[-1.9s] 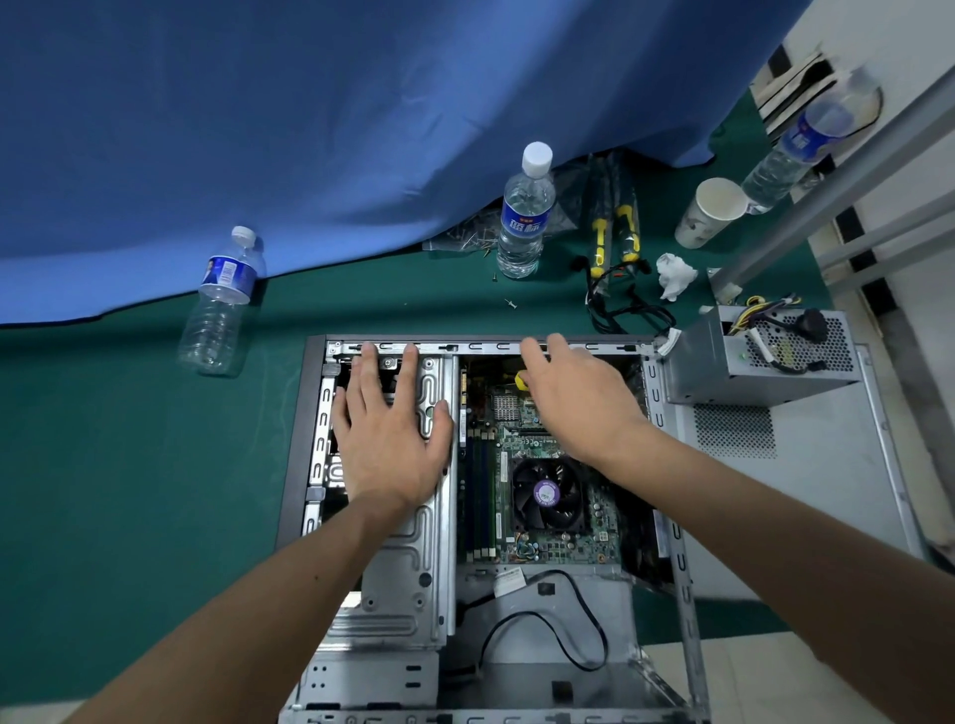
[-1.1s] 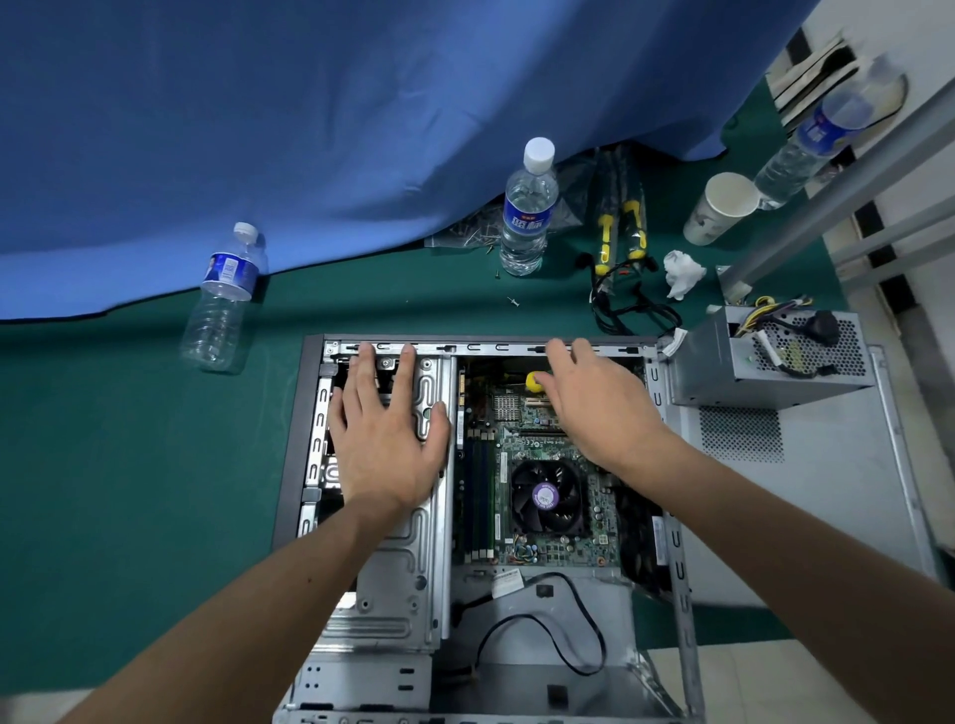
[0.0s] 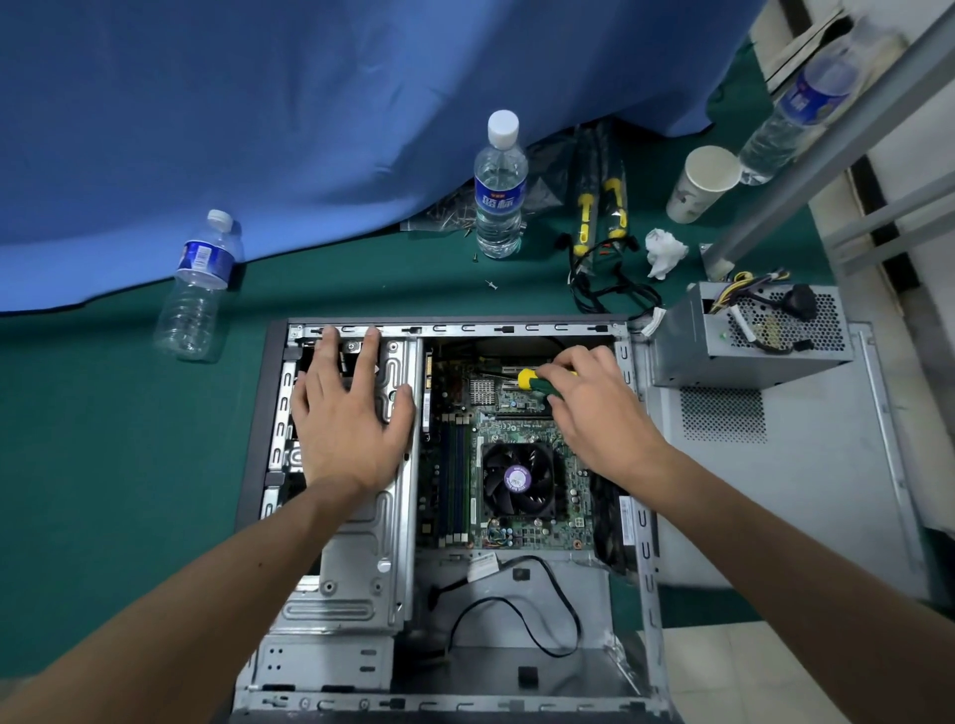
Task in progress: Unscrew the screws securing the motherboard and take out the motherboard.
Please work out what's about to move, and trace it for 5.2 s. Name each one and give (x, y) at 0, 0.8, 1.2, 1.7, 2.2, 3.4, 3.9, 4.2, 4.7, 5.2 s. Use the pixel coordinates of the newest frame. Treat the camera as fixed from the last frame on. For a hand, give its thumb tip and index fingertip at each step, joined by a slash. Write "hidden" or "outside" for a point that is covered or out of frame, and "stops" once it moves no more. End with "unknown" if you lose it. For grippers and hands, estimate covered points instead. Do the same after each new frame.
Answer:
yellow and green screwdriver: (530, 381) (541, 383) (579, 386) (594, 416) (556, 445) (671, 521) (681, 505) (479, 454) (381, 409) (385, 411)
left hand: (399, 386)/(367, 333) (399, 386)/(369, 332) (418, 383)/(388, 329) (457, 392)/(459, 386) (506, 471)/(537, 515) (444, 527)/(403, 451) (593, 591)/(556, 492) (491, 496)/(488, 492) (397, 438)/(374, 436) (399, 439)/(379, 445)
right hand: (555, 394)/(542, 362) (561, 393)/(549, 360) (609, 400)/(596, 370) (644, 430)/(629, 412) (516, 493)/(523, 480) (649, 527)/(657, 554) (649, 517)/(645, 504) (698, 447)/(676, 456) (652, 452)/(633, 456) (644, 451)/(643, 474)

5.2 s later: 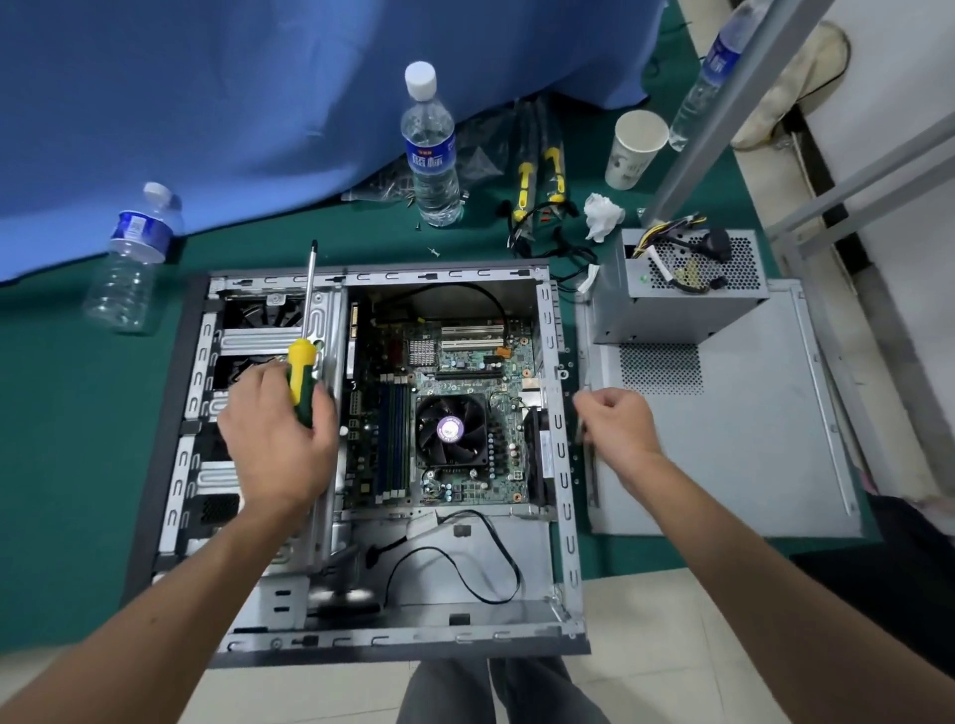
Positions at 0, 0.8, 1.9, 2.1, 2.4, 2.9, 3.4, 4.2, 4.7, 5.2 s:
right hand: (576, 399)/(576, 421) (418, 492)/(374, 473) (373, 507)/(378, 512) (369, 510)/(373, 512) (361, 510)/(365, 510) (375, 470)/(374, 476) (370, 485)/(364, 477) (342, 483)/(358, 490) (341, 473)/(354, 485) (346, 477)/(357, 496)

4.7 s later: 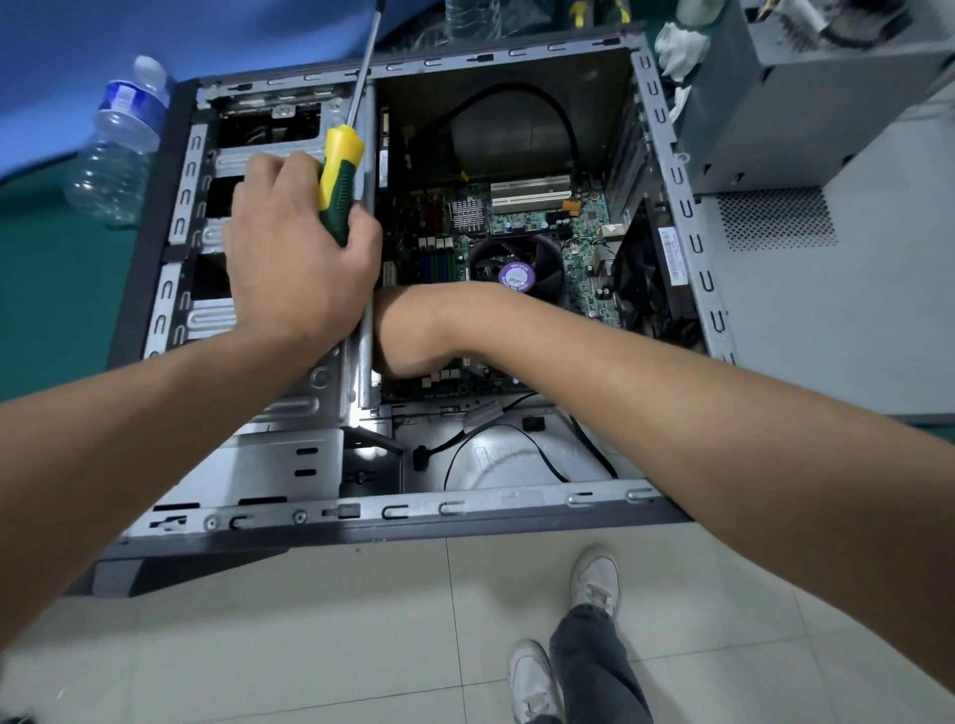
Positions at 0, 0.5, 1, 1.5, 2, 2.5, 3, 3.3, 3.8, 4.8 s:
right hand: (378, 340)/(395, 357) (386, 342)/(401, 353) (388, 350)/(403, 360) (390, 350)/(405, 361) (400, 347)/(408, 357) (392, 344)/(399, 355) (398, 342)/(405, 352) (381, 331)/(388, 343) (383, 338)/(396, 353) (408, 347)/(417, 351)

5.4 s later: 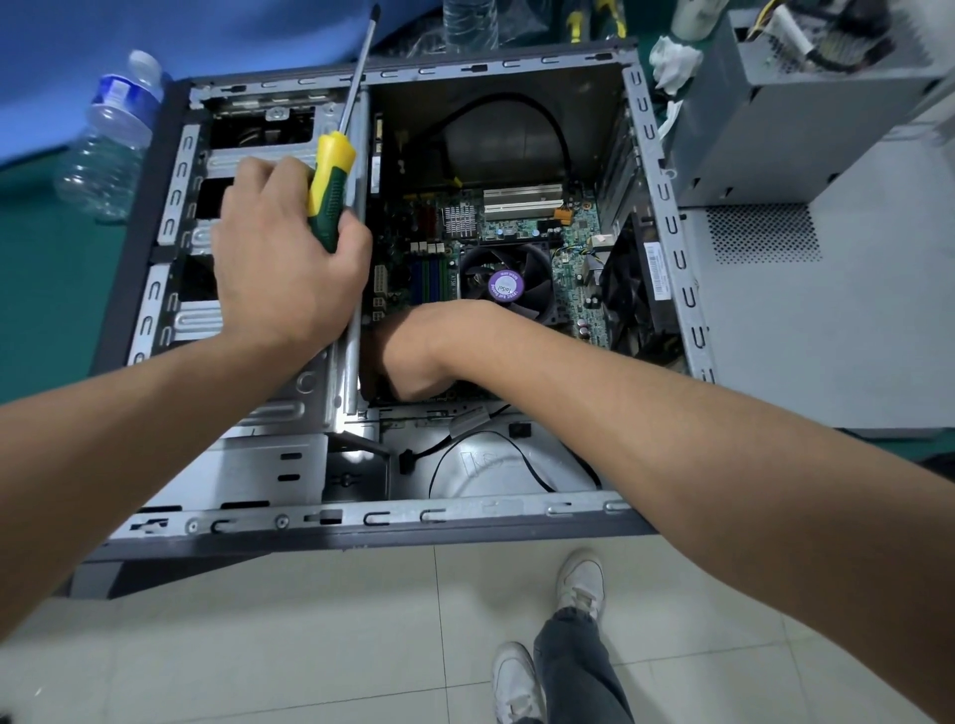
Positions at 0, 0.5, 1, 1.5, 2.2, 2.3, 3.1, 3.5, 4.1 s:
yellow and green screwdriver: (336, 154) (334, 154) (336, 177) (336, 191) (333, 203) (332, 201) (338, 206) (342, 202) (312, 204)
left hand: (340, 204)/(308, 216) (340, 204)/(308, 214) (344, 211)/(315, 226) (348, 207)/(328, 216) (346, 209)/(331, 221) (347, 210)/(328, 219) (347, 212)/(334, 230) (346, 206)/(329, 225) (304, 196)/(292, 170)
right hand: (395, 370)/(406, 375) (394, 368)/(420, 380) (428, 307)/(394, 320) (731, 198)/(697, 149) (693, 335)/(652, 309) (693, 331)/(662, 308) (672, 319)/(635, 322) (702, 243)/(680, 233) (609, 138)/(643, 56)

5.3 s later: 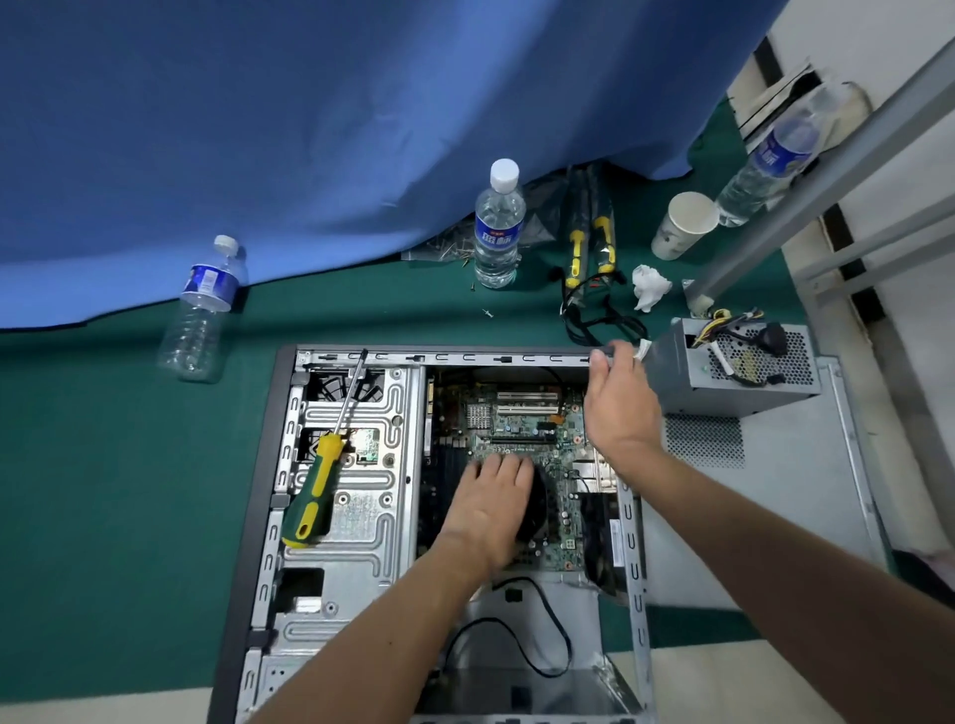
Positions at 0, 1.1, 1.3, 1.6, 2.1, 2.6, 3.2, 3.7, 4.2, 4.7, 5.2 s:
left hand: (513, 532)/(524, 446) (520, 528)/(529, 464) (515, 531)/(528, 467) (518, 524)/(529, 463) stops

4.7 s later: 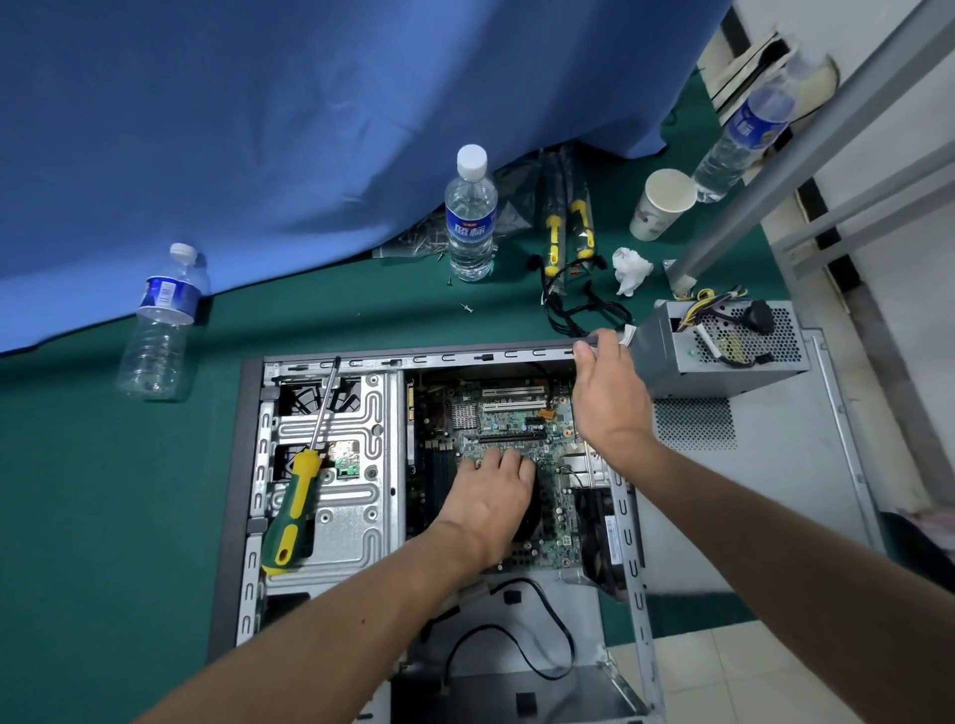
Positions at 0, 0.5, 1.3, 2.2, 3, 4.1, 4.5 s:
green motherboard with CPU fan: (501, 469) (501, 468) (499, 472) (504, 477) (504, 477) (491, 529) (494, 555)
left hand: (511, 526)/(517, 461) (519, 524)/(518, 456) (503, 532)/(510, 458) (530, 435)/(548, 410) (548, 465)/(570, 449) (465, 567)/(466, 489) (465, 578)/(470, 493)
right hand: (584, 341)/(590, 341) (585, 341)/(591, 342) (584, 342)/(591, 342) (584, 343)/(589, 344) (584, 342)/(588, 344) (577, 345)/(591, 336) (533, 548)/(526, 452)

